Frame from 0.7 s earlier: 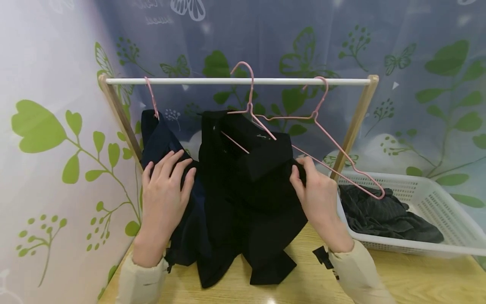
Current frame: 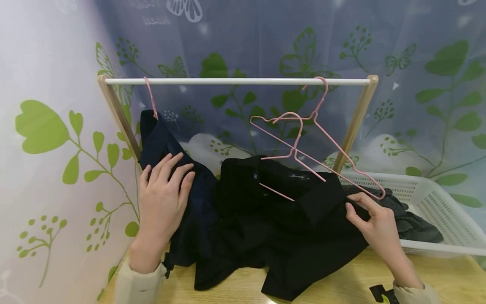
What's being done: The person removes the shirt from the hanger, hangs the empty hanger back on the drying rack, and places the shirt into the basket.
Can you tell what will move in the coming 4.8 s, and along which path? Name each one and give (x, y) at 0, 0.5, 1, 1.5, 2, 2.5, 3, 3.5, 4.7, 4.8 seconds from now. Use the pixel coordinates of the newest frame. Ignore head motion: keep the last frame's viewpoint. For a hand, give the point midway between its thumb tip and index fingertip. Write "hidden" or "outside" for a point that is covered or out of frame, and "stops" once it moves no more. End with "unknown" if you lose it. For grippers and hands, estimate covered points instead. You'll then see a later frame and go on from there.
black shirt: (273, 224) (299, 237) (306, 248) (296, 249) (291, 251) (290, 246) (286, 244) (277, 249) stops
pink wire hanger: (289, 176) (308, 190) (315, 209) (305, 209) (280, 214) (268, 203) (259, 196) (268, 203) (305, 208) (317, 208)
left hand: (197, 169) (251, 180) (246, 195) (244, 203) (256, 198) (247, 189) (239, 183) (248, 188) (253, 196) (249, 194)
right hand: (342, 199) (365, 214) (373, 227) (358, 220) (334, 221) (348, 214) (355, 217) (352, 202) (353, 213) (368, 214)

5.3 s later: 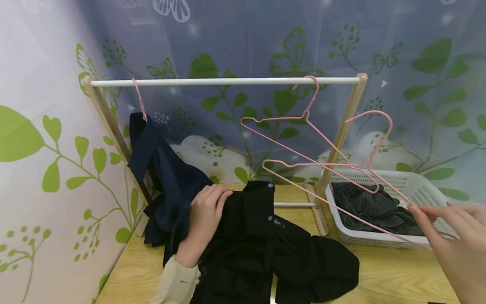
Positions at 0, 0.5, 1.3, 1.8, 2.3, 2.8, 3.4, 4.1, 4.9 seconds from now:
black shirt: (267, 252) (269, 253) (271, 254) (272, 261) (273, 258) (273, 257) (272, 258) (278, 249) (275, 255)
pink wire hanger: (361, 193) (315, 148) (277, 139) stops
left hand: (232, 191) (242, 198) (245, 202) (253, 216) (259, 240) (250, 235) (236, 256) (241, 233) (262, 239)
right hand: (409, 206) (359, 166) (308, 154) (314, 176) (275, 242) (294, 247) (315, 257) (317, 237) (289, 257)

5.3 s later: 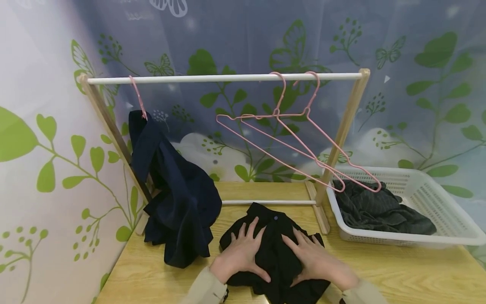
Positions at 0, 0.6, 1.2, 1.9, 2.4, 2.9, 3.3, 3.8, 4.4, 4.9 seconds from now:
black shirt: (275, 253) (277, 258) (309, 247) (387, 237) (404, 209) (386, 204) (389, 201) (395, 204) (400, 203) (402, 205)
left hand: (268, 244) (270, 244) (301, 237) (364, 224) (376, 204) (372, 215) (370, 215) (352, 210) (362, 226) (349, 209)
right hand: (283, 253) (280, 249) (313, 239) (381, 226) (406, 203) (403, 205) (385, 194) (358, 212) (366, 215) (365, 205)

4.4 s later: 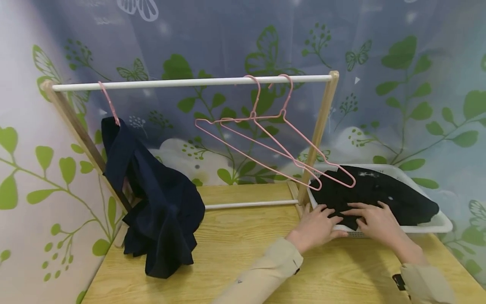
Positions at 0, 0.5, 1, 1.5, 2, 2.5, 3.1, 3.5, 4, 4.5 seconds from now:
navy blue shirt: (155, 198) (155, 198) (155, 198) (155, 198) (155, 198) (150, 201) (156, 198) (161, 191) (182, 198) (196, 207)
pink wire hanger: (122, 134) (122, 134) (122, 134) (122, 134) (122, 134) (122, 134) (129, 143) (137, 137) (159, 148) (173, 166)
left hand: (341, 221) (327, 206) (286, 211) (240, 198) (165, 173) (132, 177) (123, 175) (116, 167) (110, 146) (127, 157)
right hand: (345, 211) (342, 201) (304, 212) (258, 199) (205, 183) (152, 175) (175, 167) (189, 160) (224, 168) (243, 179)

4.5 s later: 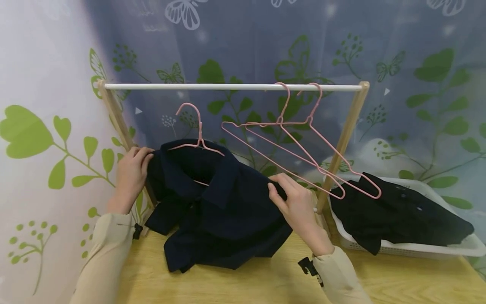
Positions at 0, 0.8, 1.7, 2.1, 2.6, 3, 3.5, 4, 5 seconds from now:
navy blue shirt: (216, 205) (242, 214) (255, 234) (256, 237) (256, 236) (253, 236) (253, 236) (258, 236) (256, 241)
pink wire hanger: (200, 164) (236, 170) (258, 203) (257, 206) (255, 205) (239, 209) (238, 210) (222, 205) (241, 210)
left hand: (159, 153) (171, 168) (191, 201) (192, 206) (206, 201) (222, 192) (224, 192) (209, 192) (226, 197)
right hand: (267, 180) (305, 181) (324, 205) (322, 207) (317, 204) (302, 204) (304, 204) (323, 196) (288, 211)

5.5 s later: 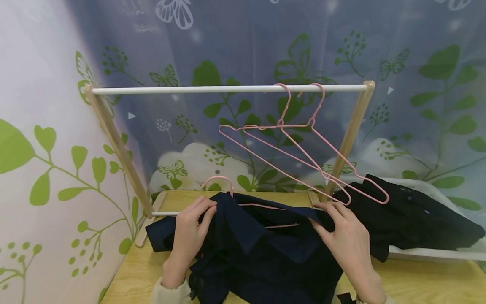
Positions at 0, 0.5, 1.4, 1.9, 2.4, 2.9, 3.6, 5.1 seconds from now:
navy blue shirt: (254, 251) (250, 248) (251, 249) (250, 247) (251, 247) (259, 235) (255, 247) (261, 243)
pink wire hanger: (237, 218) (229, 214) (225, 217) (218, 216) (224, 218) (252, 198) (228, 217) (213, 218)
left hand: (219, 204) (212, 203) (207, 204) (199, 203) (204, 202) (183, 193) (209, 202) (194, 202)
right hand: (307, 211) (309, 206) (320, 207) (305, 211) (307, 212) (335, 200) (312, 206) (333, 202)

